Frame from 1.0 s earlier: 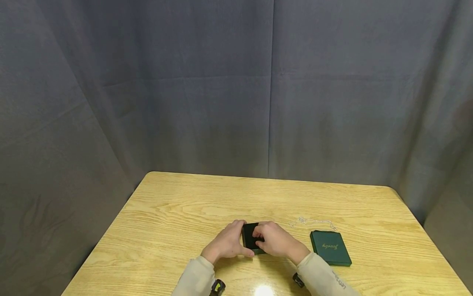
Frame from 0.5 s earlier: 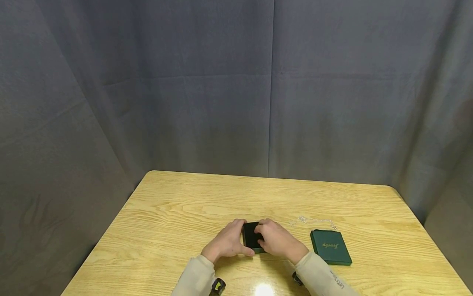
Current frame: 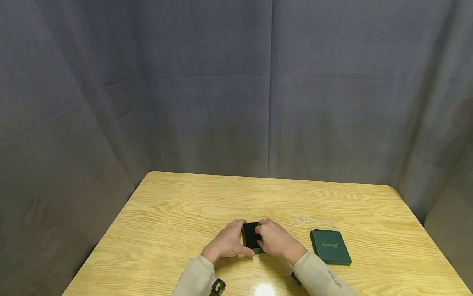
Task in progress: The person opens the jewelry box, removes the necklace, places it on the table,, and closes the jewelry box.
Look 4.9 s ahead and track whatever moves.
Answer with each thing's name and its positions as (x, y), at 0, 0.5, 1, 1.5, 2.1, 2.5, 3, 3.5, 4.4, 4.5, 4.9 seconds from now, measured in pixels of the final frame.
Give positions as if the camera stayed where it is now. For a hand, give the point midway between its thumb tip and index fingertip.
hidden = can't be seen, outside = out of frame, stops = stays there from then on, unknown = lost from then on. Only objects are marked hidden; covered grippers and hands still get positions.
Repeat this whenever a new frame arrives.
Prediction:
green jewelry box lid with gold lettering: (330, 247) (330, 247) (330, 247) (330, 247) (329, 247) (327, 246) (310, 241) (295, 237) (273, 234) (271, 234) (265, 236)
right hand: (257, 233) (256, 229) (282, 225) (307, 234) (321, 244) (321, 242) (305, 237) (291, 232) (271, 230) (269, 230) (264, 230)

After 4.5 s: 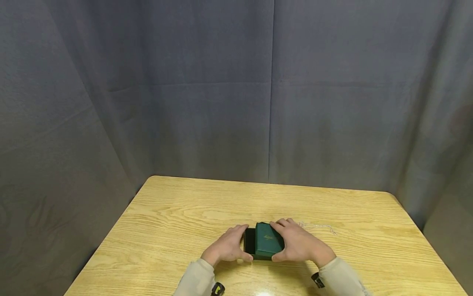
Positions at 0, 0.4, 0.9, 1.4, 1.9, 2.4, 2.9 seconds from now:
green jewelry box lid with gold lettering: (271, 238) (265, 241) (260, 240) (258, 241) (257, 241) (256, 242) hidden
right hand: (269, 234) (264, 234) (259, 234) stops

